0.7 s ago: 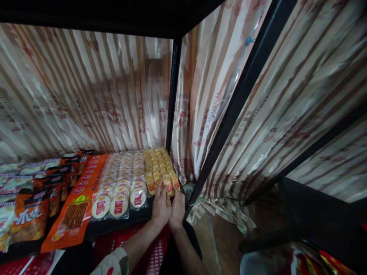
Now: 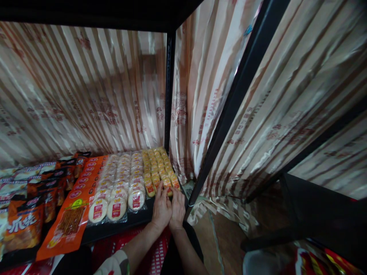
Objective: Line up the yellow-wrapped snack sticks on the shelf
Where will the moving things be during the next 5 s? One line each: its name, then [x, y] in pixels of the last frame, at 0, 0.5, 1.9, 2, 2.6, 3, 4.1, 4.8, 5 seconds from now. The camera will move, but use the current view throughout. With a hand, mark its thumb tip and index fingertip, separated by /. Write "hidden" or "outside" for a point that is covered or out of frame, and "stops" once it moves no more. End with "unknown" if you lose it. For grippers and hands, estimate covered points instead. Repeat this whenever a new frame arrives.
left hand: [166, 200]/[169, 187] [166, 200]/[169, 188] [163, 208]/[166, 191] [163, 208]/[166, 191] [163, 215]/[166, 197] [163, 215]/[167, 196] [163, 214]/[168, 197] [163, 214]/[167, 199] [159, 211]/[165, 197]
right hand: [170, 197]/[171, 187] [173, 195]/[175, 185] [169, 191]/[176, 180] stops

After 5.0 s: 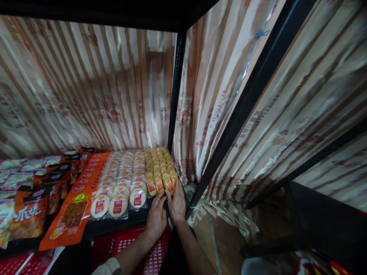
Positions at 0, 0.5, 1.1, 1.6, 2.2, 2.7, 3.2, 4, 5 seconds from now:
left hand: [160, 211]/[166, 197] [157, 178]/[157, 168] [161, 178]/[160, 169] [161, 177]/[160, 168] [168, 177]/[168, 168] [170, 177]/[171, 170] [173, 172]/[172, 165] [178, 171]/[177, 169] [165, 165]/[171, 161]

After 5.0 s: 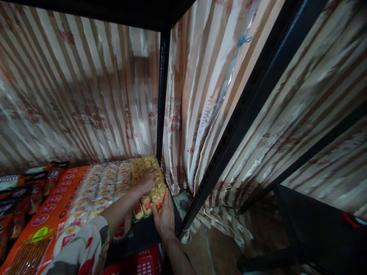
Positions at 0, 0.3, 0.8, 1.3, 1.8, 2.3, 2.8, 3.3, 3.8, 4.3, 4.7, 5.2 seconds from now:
left hand: [153, 177]/[161, 173] [153, 178]/[160, 173] [156, 176]/[158, 175] [157, 174]/[159, 172] [161, 170]/[161, 172] [161, 170]/[162, 172] [159, 169]/[162, 172] [163, 170]/[164, 173] [161, 170]/[163, 172] [161, 170]/[164, 173] [158, 168]/[160, 168] [156, 170]/[156, 173]
right hand: [154, 204]/[166, 190] [155, 202]/[168, 188] [154, 201]/[167, 188] [154, 201]/[166, 188] [154, 201]/[167, 188] [154, 202]/[167, 188] [154, 202]/[167, 188] [154, 202]/[167, 188] [154, 202]/[166, 189] [155, 203]/[166, 188] [162, 194]/[168, 183] [162, 174]/[162, 172]

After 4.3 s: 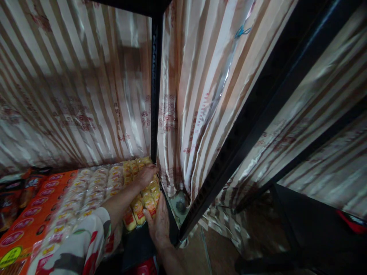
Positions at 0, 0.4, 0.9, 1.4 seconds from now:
left hand: [156, 174]/[158, 176] [152, 171]/[155, 171] [150, 174]/[150, 177] [151, 173]/[151, 175]
right hand: [149, 210]/[161, 193] [156, 201]/[163, 188] [156, 179]/[156, 176] [154, 178]/[153, 177]

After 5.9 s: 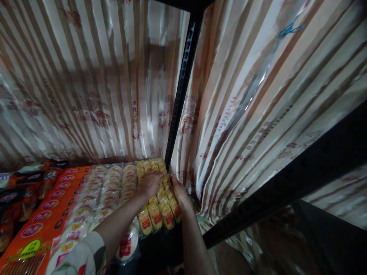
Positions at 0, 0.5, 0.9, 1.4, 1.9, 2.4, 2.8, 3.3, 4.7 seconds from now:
left hand: [162, 180]/[165, 181] [162, 180]/[165, 180] [162, 180]/[166, 180] [167, 220]/[174, 208] [160, 256]/[170, 235] [165, 253]/[171, 232] [164, 252]/[170, 230] [158, 254]/[165, 230] [146, 244]/[154, 220]

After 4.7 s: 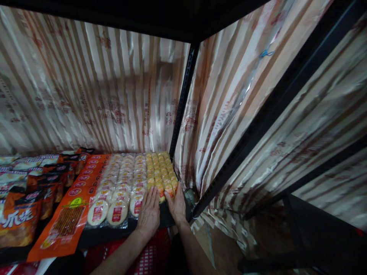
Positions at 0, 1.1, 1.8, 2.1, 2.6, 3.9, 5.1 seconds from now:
left hand: [153, 207]/[160, 192] [154, 201]/[160, 188] [153, 200]/[160, 188] [156, 198]/[161, 186] [157, 168]/[155, 161] [160, 164]/[157, 160] [159, 160]/[156, 156]

